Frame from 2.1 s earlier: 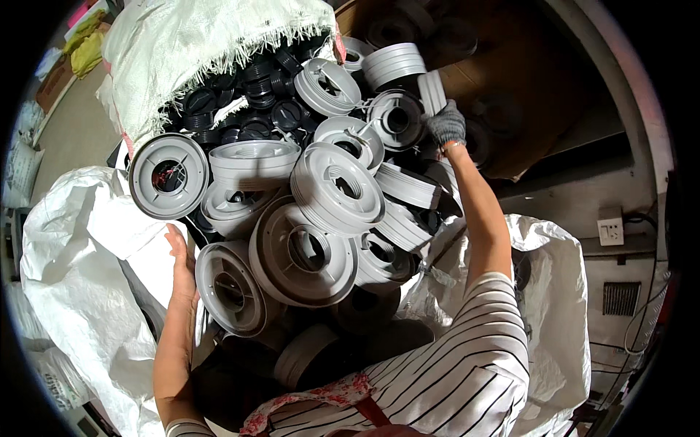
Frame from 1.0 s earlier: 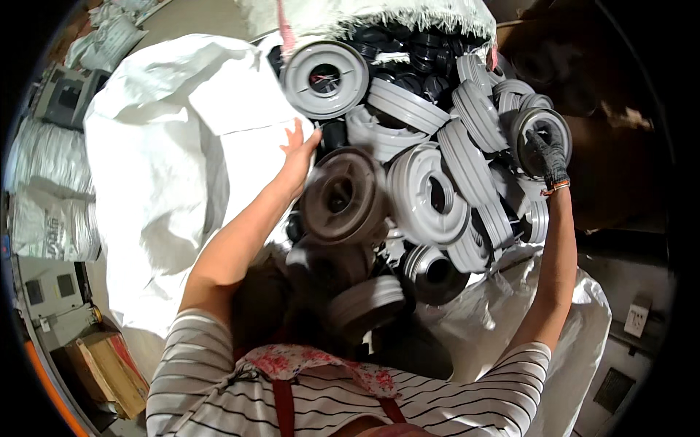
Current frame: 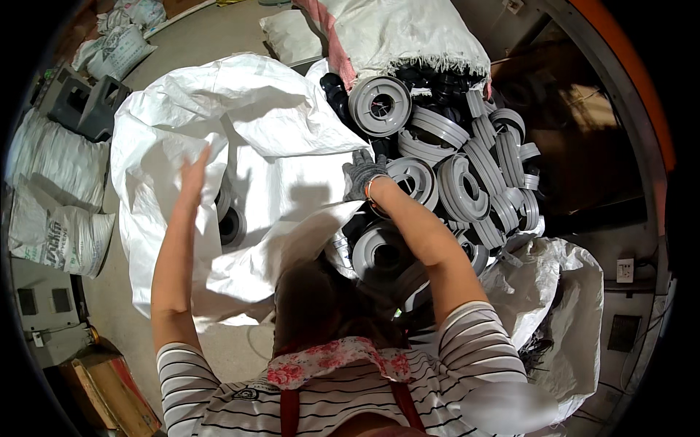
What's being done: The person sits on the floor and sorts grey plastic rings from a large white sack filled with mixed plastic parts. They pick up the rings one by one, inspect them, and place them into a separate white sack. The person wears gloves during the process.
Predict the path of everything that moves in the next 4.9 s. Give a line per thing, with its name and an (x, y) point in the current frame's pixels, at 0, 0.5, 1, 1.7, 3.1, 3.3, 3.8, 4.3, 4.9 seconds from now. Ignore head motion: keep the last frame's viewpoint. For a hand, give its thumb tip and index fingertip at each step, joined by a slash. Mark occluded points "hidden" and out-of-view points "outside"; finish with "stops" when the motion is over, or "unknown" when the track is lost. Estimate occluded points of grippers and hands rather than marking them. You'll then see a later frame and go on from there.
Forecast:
white woven sack: (241, 186) (245, 181) (231, 187) (233, 191) (233, 191) (238, 194) (239, 201) (233, 239) (233, 239)
grey plastic ring: (380, 106) (373, 107) (404, 96) (266, 192) (299, 204) (261, 239) (283, 151) (292, 215) (352, 255)
black plastic cap: hidden hidden hidden (342, 114) (336, 232) (340, 244) (348, 269) (363, 247) (378, 279)
left hand: (203, 156)/(180, 159) (322, 94)/(310, 94) (348, 176)/(334, 161) (247, 208)/(256, 190) (311, 214)/(307, 208) (278, 245)/(275, 239) (297, 166)/(287, 159) (288, 216)/(290, 206) (333, 260)/(342, 256)
right hand: (346, 196)/(347, 165) (380, 100)/(400, 65) (409, 108)/(422, 110) (348, 123)/(350, 113) (341, 214)/(330, 200) (350, 224)/(348, 213) (348, 247)/(347, 230) (361, 229)/(366, 205) (349, 279)/(368, 223)

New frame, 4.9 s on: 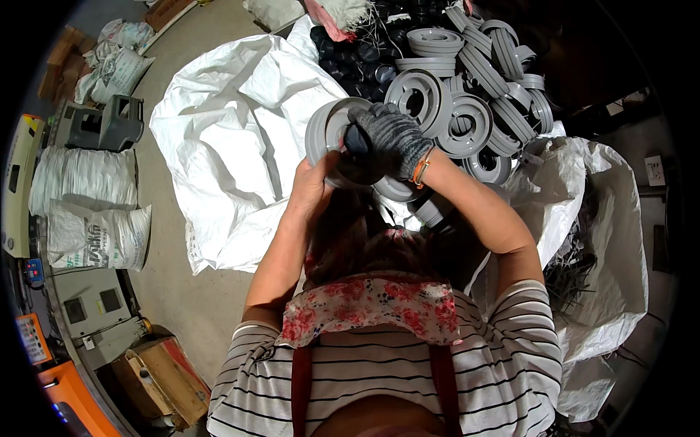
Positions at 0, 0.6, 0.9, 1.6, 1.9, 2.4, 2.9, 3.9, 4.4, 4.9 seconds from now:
grey plastic ring: (345, 140) (357, 145) (356, 149) (351, 144) (349, 153) (359, 141) (277, 119) stops
grey plastic ring: (417, 103) (417, 103) (417, 103) (417, 103) (417, 103) (417, 103) (391, 111) (351, 131) (364, 128) (246, 150)
black plastic cap: (359, 139) (367, 142) (366, 148) (361, 145) (360, 154) (317, 132) (276, 114) stops
black plastic cap: hidden hidden hidden hidden hidden hidden hidden (362, 134) (389, 145) (246, 150)
left hand: (331, 151)/(341, 150) (349, 153)/(356, 155) (348, 158)/(352, 161) (348, 161)/(348, 161) (345, 164)/(344, 157) (329, 185)/(336, 153) (361, 170)/(355, 134) (339, 142)/(352, 148) (374, 174)/(349, 136) (300, 136)/(295, 131)
right hand: (348, 165)/(360, 116) (365, 153)/(365, 128) (364, 163)/(357, 138) (352, 169)/(348, 133) (354, 167)/(349, 142) (361, 140)/(349, 131) (400, 105)/(408, 90) (358, 154)/(350, 109) (358, 115)/(349, 121) (425, 60)/(428, 49)

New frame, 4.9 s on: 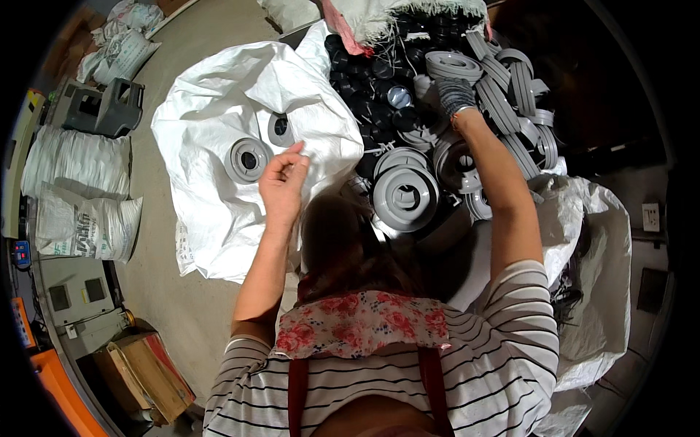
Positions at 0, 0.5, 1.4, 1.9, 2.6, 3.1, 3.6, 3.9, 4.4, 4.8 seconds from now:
grey plastic ring: (446, 90) (347, 121) (362, 153) (346, 146) (281, 169) stops
grey plastic ring: (459, 162) (459, 162) (459, 162) (459, 162) (415, 128) (344, 146) (376, 149) (378, 162) (378, 171) (378, 181)
black plastic cap: hidden hidden (369, 154) (359, 148) (315, 159) (284, 169) stops
black plastic cap: hidden hidden hidden hidden hidden (378, 103) (387, 150) (390, 161) (388, 171) (381, 179)
left hand: (304, 162)/(299, 155) (320, 144)/(333, 132) (356, 179)/(366, 172) (360, 184)/(349, 164) (396, 180)/(399, 137) (352, 146)/(346, 145) (368, 159)/(374, 153) (372, 175)/(378, 165) (370, 189)/(376, 184) (362, 189)/(367, 180)
right hand: (436, 86)/(440, 75) (383, 98)/(389, 86) (376, 182)/(360, 141) (369, 171)/(375, 158) (416, 109)/(427, 96) (374, 113)/(382, 87) (389, 169)/(382, 127) (395, 189)/(380, 149) (391, 197)/(376, 160) (382, 197)/(368, 185)

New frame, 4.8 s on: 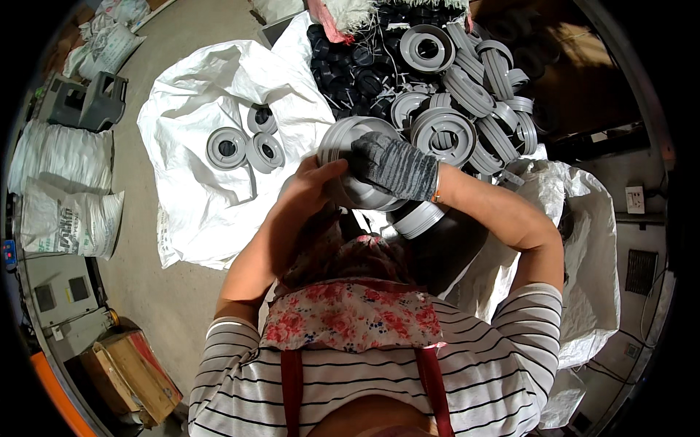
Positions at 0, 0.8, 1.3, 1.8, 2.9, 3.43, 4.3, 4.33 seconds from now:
grey plastic ring: (359, 161) (258, 118) (249, 119) stops
grey plastic ring: (443, 138) (443, 140) (367, 137) (342, 133) (330, 121) (257, 152) stops
grey plastic ring: (383, 182) (383, 182) (383, 182) (383, 182) (383, 182) (376, 152) (352, 134) (352, 135)
black plastic cap: (362, 162) (250, 117) stops
black plastic cap: hidden hidden (383, 96) (361, 116) hidden hidden (256, 155) (256, 155)
left hand: (342, 162)/(348, 155) (300, 131)/(277, 111) (371, 167)/(354, 139) (338, 135)/(343, 133) (342, 167)/(317, 138) (347, 148)/(329, 133) (353, 143)/(353, 140) (353, 144)/(354, 141)
right hand: (361, 172)/(348, 161) (442, 130)/(436, 103) (379, 98)/(380, 84) (369, 100)/(370, 96) (364, 136)/(373, 162) (381, 139)/(393, 127) (361, 151)/(362, 114) (362, 153)/(362, 116)

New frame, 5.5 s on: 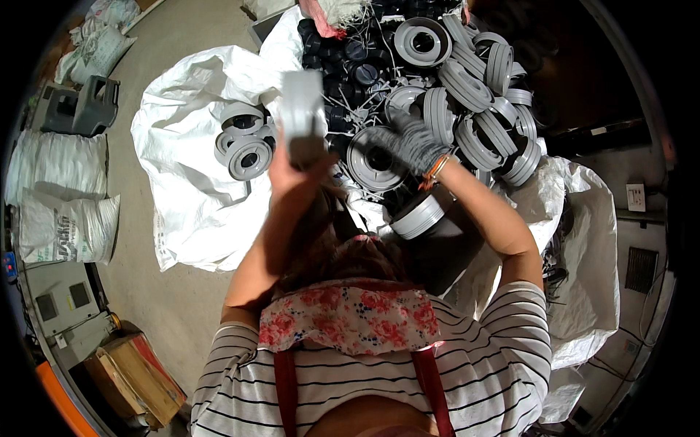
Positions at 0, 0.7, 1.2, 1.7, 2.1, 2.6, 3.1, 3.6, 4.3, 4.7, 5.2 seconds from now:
grey plastic ring: (303, 115) (251, 162) (251, 162) (251, 162) (251, 162) (251, 162) (251, 162) hidden hidden hidden hidden
grey plastic ring: (377, 158) (363, 116) (322, 112) (361, 136) (362, 140) (355, 136) (258, 147) stops
grey plastic ring: hidden (457, 88) (457, 88) (457, 88) (457, 88) (457, 88) (450, 87) (328, 118) (349, 128) (361, 140) (343, 136)
black plastic cap: hidden hidden (358, 80) (363, 135) (375, 138) (368, 141) (251, 134) hidden hidden hidden hidden
black plastic cap: hidden hidden hidden hidden hidden hidden hidden (363, 73) (366, 134) (377, 136) (361, 137)
left hand: (329, 156)/(299, 128) (327, 127)/(344, 118) (331, 122)/(327, 117) (351, 148)/(355, 138) (366, 163)/(364, 150) (365, 170)/(351, 150) (324, 137)/(307, 117) (325, 126)/(320, 121) (347, 146)/(348, 137) (361, 159)/(359, 150) (353, 160)/(341, 146)
right hand: (376, 129)/(394, 129) (388, 86)/(386, 78) (356, 93)/(358, 65) (378, 152)/(358, 128) (369, 157)/(373, 129) (363, 153)/(376, 147) (433, 98)/(438, 80) (356, 75)/(372, 57) (364, 149)/(351, 110) (367, 157)/(369, 120) (351, 154)/(363, 140)

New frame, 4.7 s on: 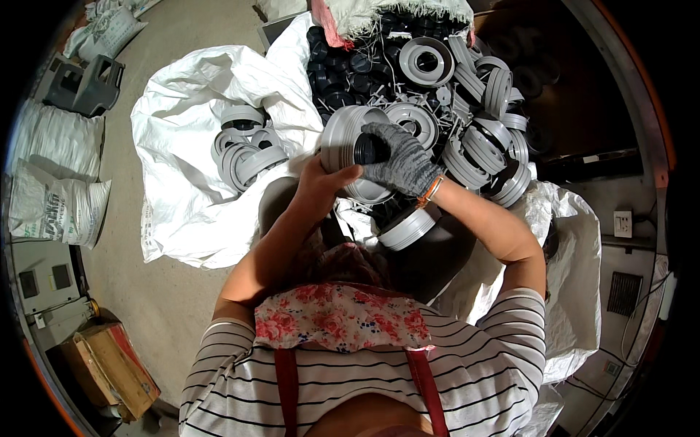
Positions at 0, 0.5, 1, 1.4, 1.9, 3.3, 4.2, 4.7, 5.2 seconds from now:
grey plastic ring: (357, 151) (338, 145) (203, 135) stops
grey plastic ring: (410, 128) (410, 128) (406, 125) (377, 134) (311, 120) (349, 154) (268, 108) (209, 153) (209, 153)
grey plastic ring: (365, 163) (365, 163) (365, 163) (365, 163) (365, 163) hidden (371, 171) (370, 152) (309, 122)
black plastic cap: (371, 149) (356, 148) (202, 133) stops
black plastic cap: hidden hidden hidden hidden (358, 88) (358, 158) hidden hidden (208, 168)
left hand: (355, 169)/(354, 161) (347, 169)/(336, 155) (309, 137)/(291, 121) (341, 142)/(347, 137) (317, 127)/(304, 126) (338, 162)/(345, 153) (320, 144)/(286, 106) (362, 186)/(356, 158) (325, 130)/(314, 125)
right hand: (361, 168)/(366, 132) (347, 163)/(358, 151) (413, 147)/(406, 121) (401, 98)/(395, 94) (353, 109)/(355, 100) (366, 175)/(347, 153) (368, 155)/(391, 136) (370, 121)/(377, 119) (358, 105)/(366, 92)

